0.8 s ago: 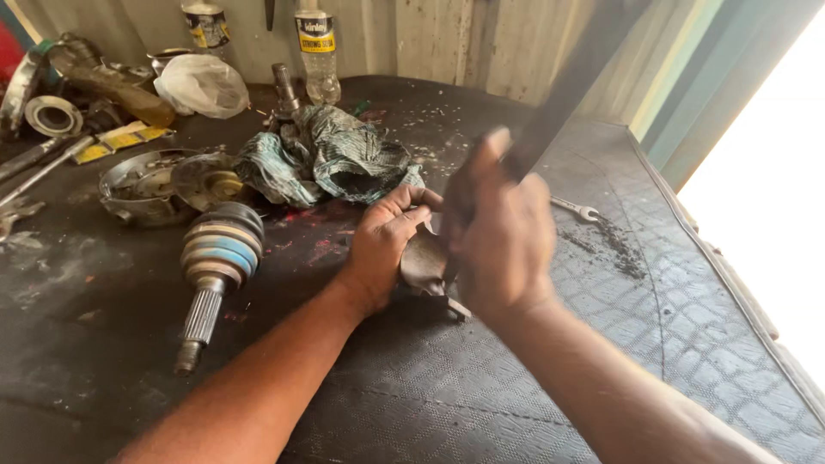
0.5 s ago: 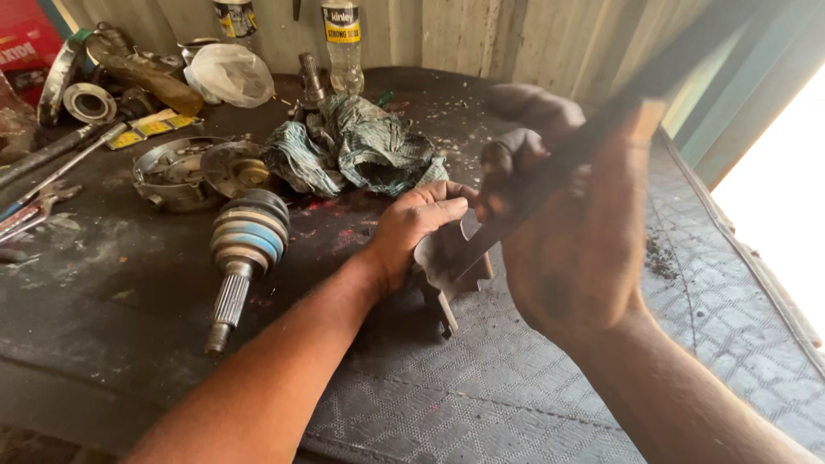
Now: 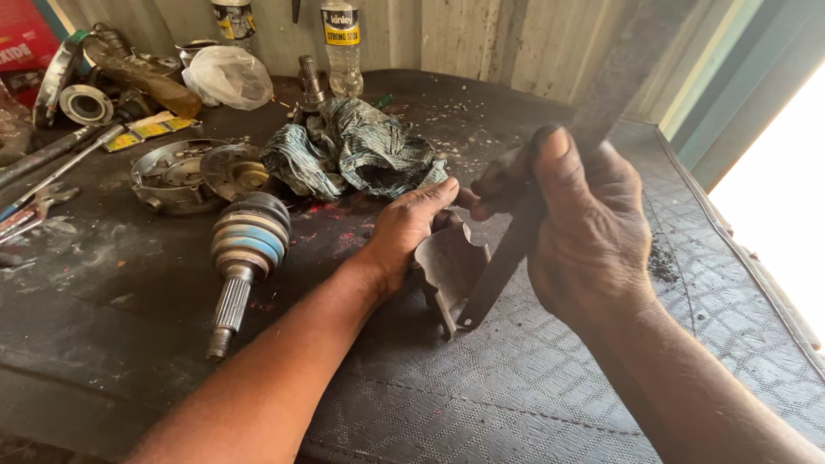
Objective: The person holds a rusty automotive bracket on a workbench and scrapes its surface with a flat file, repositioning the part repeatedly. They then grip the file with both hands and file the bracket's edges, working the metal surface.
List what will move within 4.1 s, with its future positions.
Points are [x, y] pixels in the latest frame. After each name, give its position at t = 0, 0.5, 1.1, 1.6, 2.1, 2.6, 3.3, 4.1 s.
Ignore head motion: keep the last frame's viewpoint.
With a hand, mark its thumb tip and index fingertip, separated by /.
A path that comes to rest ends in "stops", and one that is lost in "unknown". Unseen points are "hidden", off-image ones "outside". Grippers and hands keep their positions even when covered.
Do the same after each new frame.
rusty curved metal bracket: [450, 266] [451, 264] [454, 271] [467, 270] [469, 266] [446, 270] [391, 248] [430, 240]
long dark flat file: [586, 131] [592, 128] [575, 144] [645, 154] [638, 132] [543, 116] [552, 210] [614, 244]
left hand: [451, 183]/[467, 200] [431, 173]/[463, 193] [457, 166]/[492, 205] [474, 194]/[487, 216] [466, 173]/[481, 197] [437, 160]/[466, 202] [409, 205]/[403, 205] [441, 194]/[432, 202]
right hand: [568, 149]/[521, 161] [617, 139]/[530, 174] [515, 173]/[505, 229] [468, 210]/[462, 227] [517, 177]/[515, 188] [542, 186]/[526, 187] [553, 210]/[558, 204] [602, 246]/[602, 246]

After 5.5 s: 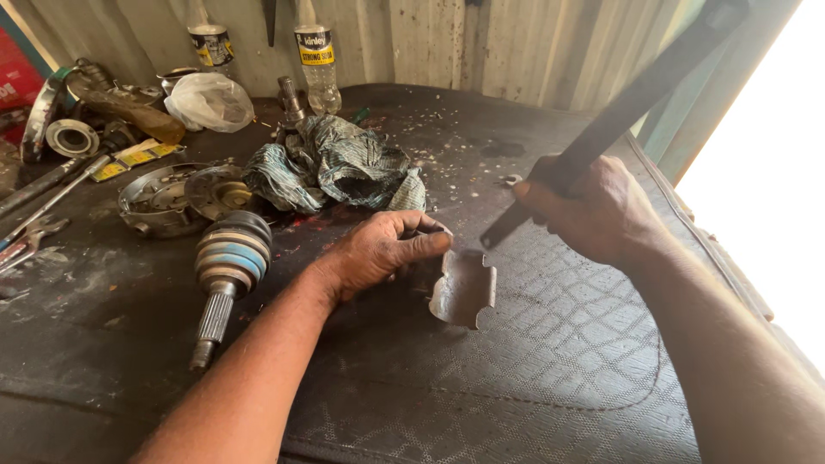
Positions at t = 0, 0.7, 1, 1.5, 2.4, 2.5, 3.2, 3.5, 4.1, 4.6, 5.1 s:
long dark flat file: [608, 126] [608, 209] [593, 235] [629, 216] [630, 222] [624, 215] [642, 224] [636, 212] [634, 214] [641, 209] [641, 211]
left hand: [446, 242]/[446, 244] [432, 241]/[424, 260] [434, 239]/[423, 264] [434, 239]/[427, 261] [430, 238]/[419, 263] stops
right hand: [525, 186]/[531, 192] [509, 233]/[512, 252] [514, 231]/[515, 250] [533, 219]/[519, 231] [513, 217]/[512, 239] [503, 232]/[505, 244] [513, 218]/[516, 246] [514, 214]/[507, 236] [514, 203]/[510, 232] [519, 218]/[514, 237] [526, 206]/[522, 237]

